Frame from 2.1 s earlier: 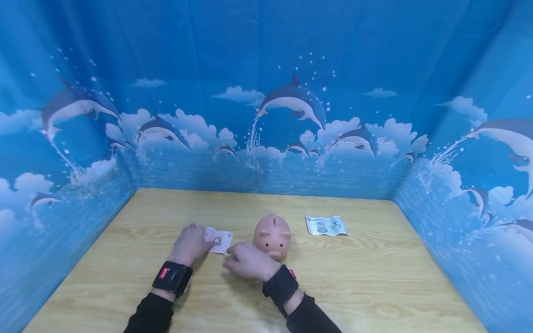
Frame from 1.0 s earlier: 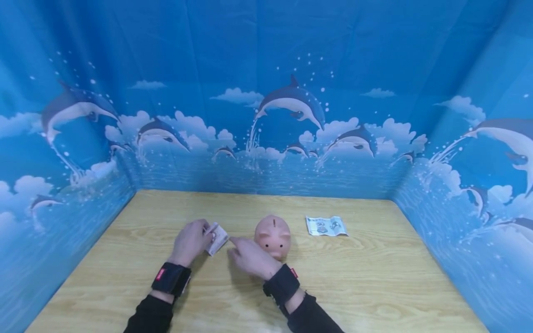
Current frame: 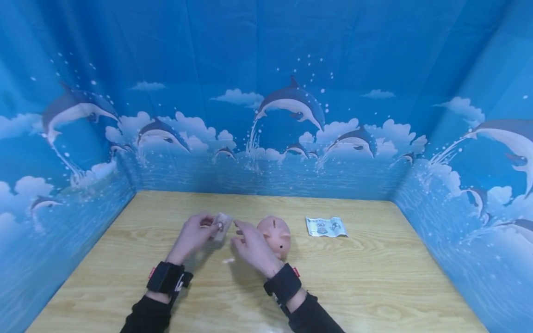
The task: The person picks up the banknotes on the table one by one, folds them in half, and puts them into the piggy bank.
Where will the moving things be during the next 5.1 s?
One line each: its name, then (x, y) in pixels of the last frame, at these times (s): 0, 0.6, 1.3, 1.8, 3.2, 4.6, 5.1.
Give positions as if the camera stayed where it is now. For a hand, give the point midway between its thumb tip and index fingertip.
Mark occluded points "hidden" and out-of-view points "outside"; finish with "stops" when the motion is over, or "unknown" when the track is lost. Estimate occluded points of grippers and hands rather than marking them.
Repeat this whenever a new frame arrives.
pink banknote: (220, 227) (224, 222) (227, 224) (230, 226) (239, 218) stops
left hand: (218, 224) (222, 217) (227, 219) (228, 221) (236, 220) stops
right hand: (231, 229) (234, 221) (237, 218) (235, 221) (238, 215) stops

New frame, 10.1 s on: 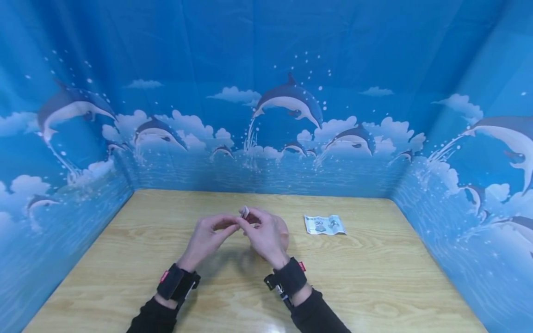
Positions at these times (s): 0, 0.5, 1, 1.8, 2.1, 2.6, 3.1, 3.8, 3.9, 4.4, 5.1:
pink banknote: (244, 214) (251, 214) (271, 208) (278, 206) (277, 208) (278, 208) (277, 209) stops
left hand: (239, 224) (243, 225) (247, 222) (254, 215) (264, 222) (273, 226) (274, 228) (273, 228) stops
right hand: (235, 217) (243, 217) (265, 208) (272, 209) (271, 210) (271, 209) (270, 212) stops

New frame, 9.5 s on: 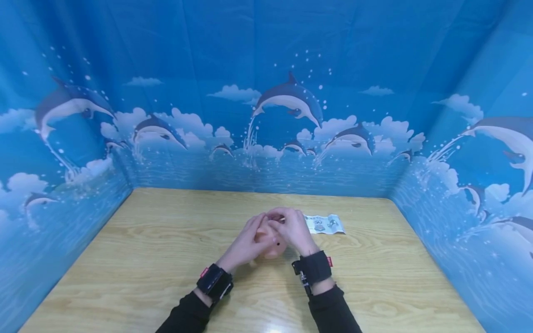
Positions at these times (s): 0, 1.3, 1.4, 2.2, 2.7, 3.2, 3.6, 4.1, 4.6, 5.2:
right hand: (266, 219) (267, 218) (267, 218) (276, 217) (308, 219) (326, 223) (326, 227) (330, 232) (336, 237) (338, 232)

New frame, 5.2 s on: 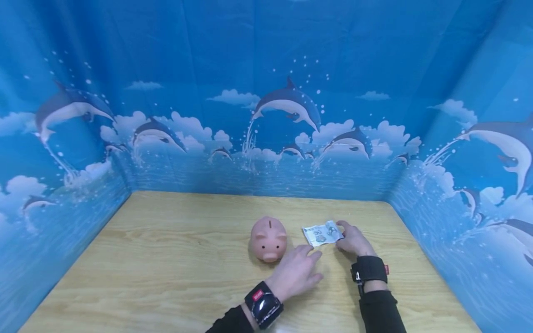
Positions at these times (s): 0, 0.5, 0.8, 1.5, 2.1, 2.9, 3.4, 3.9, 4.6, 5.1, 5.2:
pale green banknote: (323, 234) (323, 238) (323, 244) (324, 239) (320, 223) (313, 221) (311, 220) (313, 222) (312, 226) stops
left hand: (321, 264) (319, 265) (319, 269) (315, 250) (310, 228) (313, 228) (311, 227) (312, 228) (307, 226) stops
right hand: (337, 234) (337, 238) (332, 243) (328, 231) (325, 216) (311, 214) (305, 214) (308, 214) (307, 218) stops

